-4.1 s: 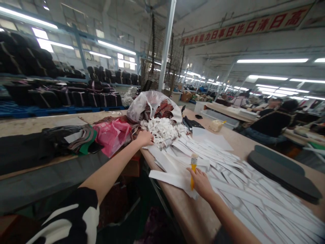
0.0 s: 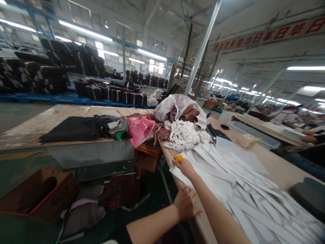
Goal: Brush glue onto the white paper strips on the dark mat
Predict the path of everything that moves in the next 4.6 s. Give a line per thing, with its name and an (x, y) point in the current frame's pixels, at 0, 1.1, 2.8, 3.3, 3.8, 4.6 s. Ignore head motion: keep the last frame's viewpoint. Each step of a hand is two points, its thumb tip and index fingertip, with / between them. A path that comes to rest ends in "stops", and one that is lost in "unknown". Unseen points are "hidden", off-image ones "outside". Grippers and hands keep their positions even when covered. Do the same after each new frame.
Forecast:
yellow-handled glue brush: (178, 159) hidden (214, 206) (219, 206) (222, 207) hidden
white paper strip: (182, 178) (182, 178) (189, 180) (186, 179) (167, 122) outside
left hand: (202, 213)/(199, 195) (201, 209)/(198, 196) (184, 157)/(185, 156) (214, 200)/(212, 204) (205, 142)/(205, 139) outside

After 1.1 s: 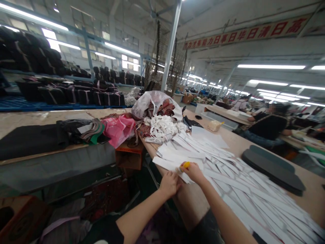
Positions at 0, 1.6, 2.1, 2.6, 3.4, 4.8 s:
yellow-handled glue brush: hidden (191, 180) (194, 179) (195, 178) outside outside
white paper strip: (169, 165) (170, 166) (169, 166) (140, 116) outside outside
left hand: (181, 185)/(178, 176) (163, 146)/(164, 146) (190, 176)/(189, 179) (173, 128)/(173, 125) (241, 227)/(237, 225) (226, 229)/(222, 229)

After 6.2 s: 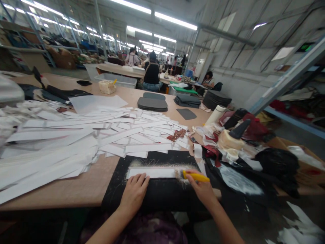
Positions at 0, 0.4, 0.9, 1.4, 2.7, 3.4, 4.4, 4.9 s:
yellow-handled glue brush: (193, 176) (173, 162) (131, 162) (149, 160) (185, 172) (185, 173) (144, 159) (198, 158)
white paper strip: (155, 173) (155, 173) (155, 173) (155, 173) (168, 158) (134, 108) hidden hidden
left hand: (145, 184)/(150, 177) (153, 187)/(155, 178) (156, 189)/(156, 179) (154, 189)/(156, 180) (164, 162)/(164, 165) (133, 122)/(133, 120) (138, 183)/(139, 181) (138, 183)/(140, 181)
right hand: (194, 173)/(192, 172) (170, 162)/(170, 161) (129, 160)/(132, 160) (149, 159)/(151, 161) (185, 175)/(180, 172) (184, 175)/(180, 172) (138, 160)/(140, 162) (190, 163)/(192, 165)

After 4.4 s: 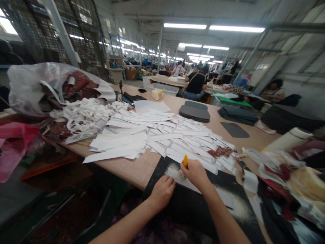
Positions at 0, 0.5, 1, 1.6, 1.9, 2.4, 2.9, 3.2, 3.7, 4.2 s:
yellow-handled glue brush: (184, 165) (254, 189) (203, 170) (152, 150) (150, 148) (143, 149) (139, 152) (142, 151) (231, 186) (235, 190)
white paper strip: (112, 154) (112, 154) (112, 154) (112, 154) (112, 154) (110, 153) outside (118, 155) (197, 185) (200, 186)
left hand: (174, 185)/(176, 184) (175, 185)/(177, 184) (148, 161)/(149, 160) (139, 153)/(138, 152) (137, 152)/(137, 153) (133, 151)/(134, 152) outside (112, 155)/(112, 155) (167, 163)/(166, 165) (170, 174)/(169, 175)
right hand: (179, 163)/(180, 166) (240, 191)/(240, 194) unknown

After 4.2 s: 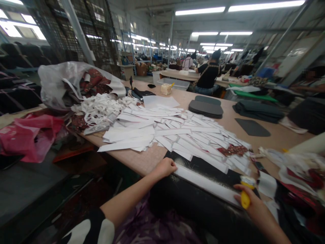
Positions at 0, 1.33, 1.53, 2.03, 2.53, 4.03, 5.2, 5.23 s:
yellow-handled glue brush: (246, 192) (212, 180) (257, 200) outside (303, 214) (219, 174) (281, 210) (280, 208)
left hand: (175, 168)/(175, 169) (183, 180)/(189, 178) (182, 181)/(188, 178) (186, 184)/(189, 180) (188, 187)/(192, 181) (198, 193)/(198, 186) (239, 199)/(238, 201) (238, 198)/(236, 200)
right hand: (236, 193)/(235, 188) (214, 181)/(208, 174) (251, 192)/(248, 196) outside (293, 205)/(285, 205) (217, 170)/(216, 173) (277, 207)/(270, 201) (276, 206)/(269, 198)

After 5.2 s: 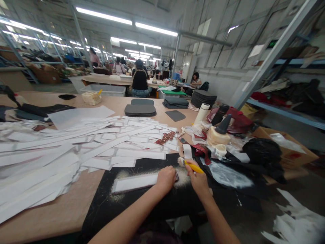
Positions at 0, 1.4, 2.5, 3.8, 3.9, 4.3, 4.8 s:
yellow-handled glue brush: (190, 165) (178, 169) (176, 172) (126, 176) (139, 173) (174, 168) (167, 174)
white paper strip: (142, 181) (142, 181) (67, 101) hidden hidden hidden hidden
left hand: (174, 174)/(175, 176) (166, 181)/(165, 174) (71, 110)/(69, 111) (122, 198)/(124, 197) (121, 198)/(124, 196) (122, 194)/(126, 192) (150, 179)/(149, 180)
right hand: (188, 166)/(186, 162) (173, 173)/(173, 166) (171, 175)/(171, 169) (125, 175)/(128, 177) (137, 172)/(138, 175) (172, 167)/(173, 169) (168, 176)/(163, 173)

